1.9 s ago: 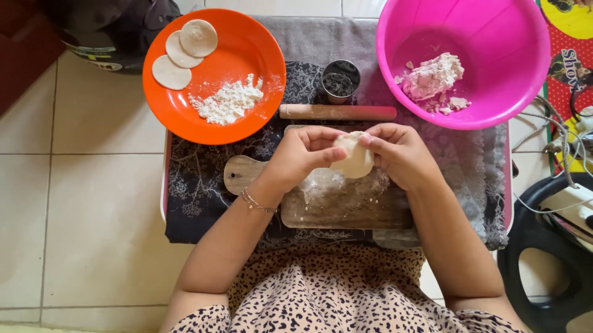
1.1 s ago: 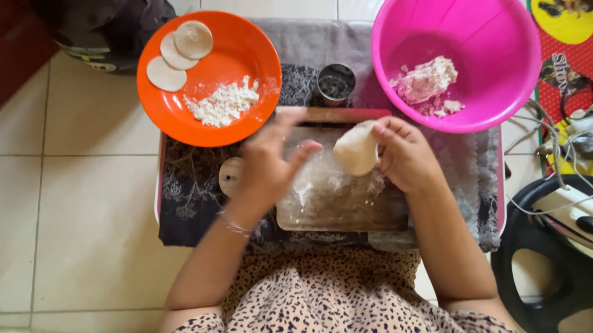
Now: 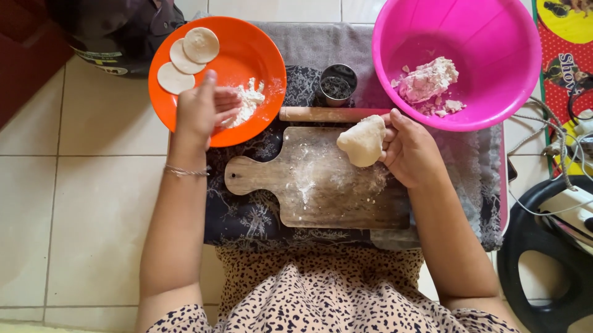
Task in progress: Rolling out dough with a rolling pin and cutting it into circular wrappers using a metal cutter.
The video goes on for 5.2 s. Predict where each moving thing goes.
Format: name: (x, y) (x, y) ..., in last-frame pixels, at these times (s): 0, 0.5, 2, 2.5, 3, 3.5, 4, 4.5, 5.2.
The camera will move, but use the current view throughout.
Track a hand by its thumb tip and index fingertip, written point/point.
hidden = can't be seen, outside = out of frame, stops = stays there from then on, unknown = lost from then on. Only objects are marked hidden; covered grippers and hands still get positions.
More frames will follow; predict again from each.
flattened piece of dough: (363, 142) (364, 141) (421, 161) (424, 162) (418, 154) (339, 165) (338, 164) (344, 165) (343, 166)
left hand: (204, 72)/(230, 93) (237, 119)/(237, 112) (355, 188)/(355, 193) (346, 204)/(353, 177) (361, 231)/(374, 185) (313, 166)/(312, 160) (340, 203)/(338, 160) (341, 214)/(341, 169) (345, 157)/(333, 156)
right hand: (401, 112)/(382, 120) (401, 112)/(384, 120) (465, 143)/(444, 144) (469, 145)/(447, 147) (450, 147)/(438, 142) (331, 187)/(329, 177) (348, 185)/(343, 151) (353, 166)/(358, 161) (349, 160)/(356, 163)

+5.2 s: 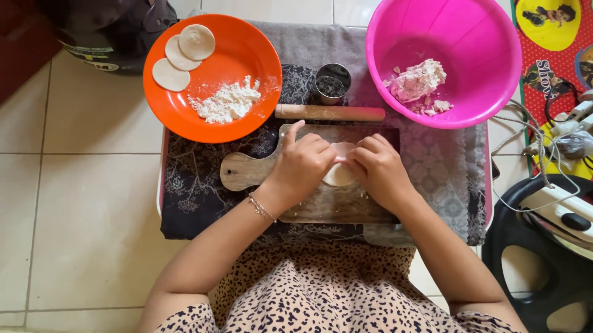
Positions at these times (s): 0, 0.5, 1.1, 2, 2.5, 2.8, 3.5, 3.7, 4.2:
wooden rolling pin: (330, 113) (330, 113) (330, 113) (332, 109) (337, 156) (337, 155) (346, 168) (345, 177) (343, 174)
left hand: (342, 155)/(330, 154) (339, 156)/(328, 156) (338, 158)/(331, 158) (332, 151)/(327, 151) (314, 167)/(314, 143) (317, 168)/(310, 135) (320, 199)/(310, 163) (322, 214)/(310, 180) (322, 208)/(308, 169)
right hand: (346, 158)/(352, 161) (348, 158)/(356, 159) (349, 157)/(353, 154) (345, 117)/(349, 109) (356, 161)/(350, 145) (363, 163)/(355, 134) (366, 192)/(362, 161) (366, 208)/(366, 178) (368, 195)/(371, 166)

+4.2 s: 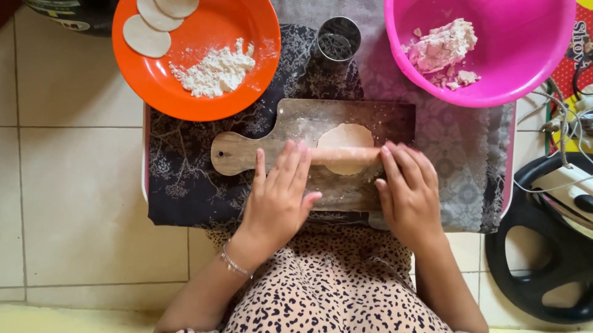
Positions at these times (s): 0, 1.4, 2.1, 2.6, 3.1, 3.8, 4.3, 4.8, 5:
wooden rolling pin: (348, 155) (349, 165) (348, 174) (347, 162) (348, 161) (349, 173) (347, 156) (351, 153) (354, 158)
left hand: (324, 193)/(310, 149) (323, 198)/(309, 153) (324, 226)/(309, 175) (325, 198)/(306, 147) (331, 203)/(307, 145) (309, 185)/(310, 165) (308, 171)/(310, 155) (317, 193)/(323, 167) (325, 203)/(331, 177)
right hand: (375, 180)/(381, 147) (375, 186)/(385, 149) (375, 208)/(382, 171) (376, 179)/(383, 142) (376, 178)/(385, 140) (387, 178)/(383, 154) (392, 154)/(384, 136) (400, 153)/(376, 119) (406, 165)/(383, 131)

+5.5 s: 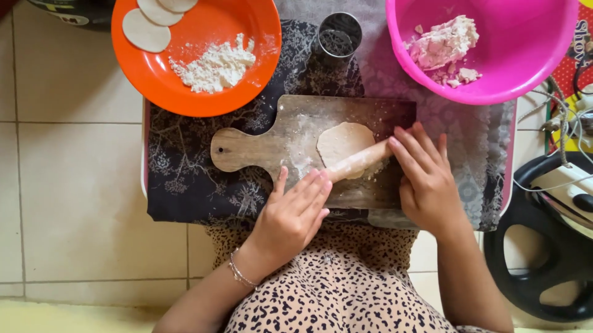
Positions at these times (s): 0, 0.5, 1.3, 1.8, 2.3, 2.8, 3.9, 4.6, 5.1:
wooden rolling pin: (359, 161) (353, 157) (366, 170) (359, 167) (355, 148) (351, 143) (352, 138) (356, 125) (358, 124)
left hand: (330, 208)/(334, 182) (322, 198)/(324, 172) (319, 210)/(332, 201) (316, 177)/(325, 163) (312, 138)/(322, 125) (318, 159)/(326, 124) (317, 150)/(328, 112) (325, 131)/(334, 88) (327, 127)/(334, 105)
right hand: (408, 173)/(388, 137) (399, 156)/(379, 121) (409, 185)/(395, 153) (393, 174)/(395, 150) (378, 168)/(387, 144) (374, 175)/(383, 140) (375, 164)/(388, 124) (382, 141)/(398, 100) (385, 140)/(388, 114)

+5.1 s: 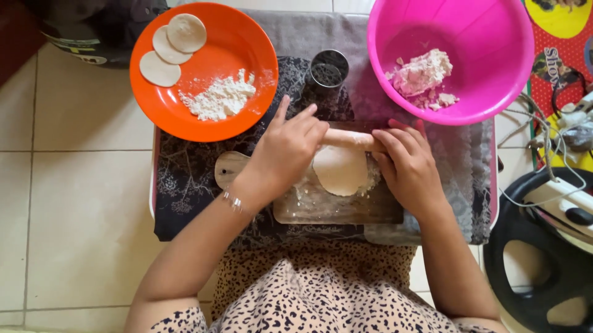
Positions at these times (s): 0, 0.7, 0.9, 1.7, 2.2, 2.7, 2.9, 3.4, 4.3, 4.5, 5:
wooden rolling pin: (347, 139) (334, 169) (332, 166) (329, 167) (327, 166) (320, 154) (324, 163) (321, 153) (327, 140) (338, 150) (338, 175)
left hand: (320, 142)/(325, 122) (311, 199)/(311, 175) (313, 196)/(307, 167) (316, 204)/(302, 166) (329, 222)/(301, 167) (320, 189)/(286, 135) (325, 212)/(293, 155) (322, 192)/(286, 133) (297, 156)/(293, 135) (311, 159)/(305, 145) (308, 191)/(303, 160)
right hand: (373, 153)/(374, 129) (360, 178)/(356, 148) (358, 175)/(352, 139) (357, 177)/(349, 137) (354, 181)/(351, 139) (340, 149)/(338, 109) (351, 173)/(348, 129) (342, 147)/(338, 106) (355, 141)/(351, 117) (367, 157)/(368, 134) (379, 178)/(378, 150)

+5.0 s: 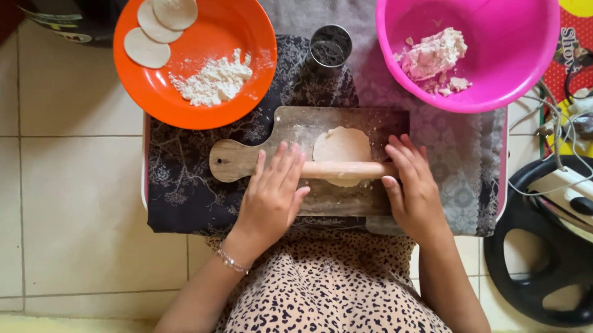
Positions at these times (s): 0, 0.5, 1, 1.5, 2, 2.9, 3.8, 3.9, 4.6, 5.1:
wooden rolling pin: (342, 170) (338, 160) (340, 171) (339, 153) (339, 134) (338, 158) (337, 160) (339, 170) (338, 137) (341, 127)
left hand: (310, 186)/(305, 153) (317, 177)/(300, 132) (314, 201)/(300, 152) (321, 170)/(298, 118) (320, 126)/(300, 78) (318, 177)/(305, 127) (322, 186)/(303, 132) (321, 205)/(303, 151) (327, 142)/(306, 90) (325, 113)/(305, 65)
right hand: (385, 175)/(386, 145) (386, 156)/(390, 123) (383, 177)/(389, 142) (387, 142)/(384, 114) (387, 111)/(380, 82) (371, 166)/(377, 127) (367, 170)/(379, 127) (367, 189)/(379, 147) (370, 124)/(377, 91) (375, 104)/(378, 78)

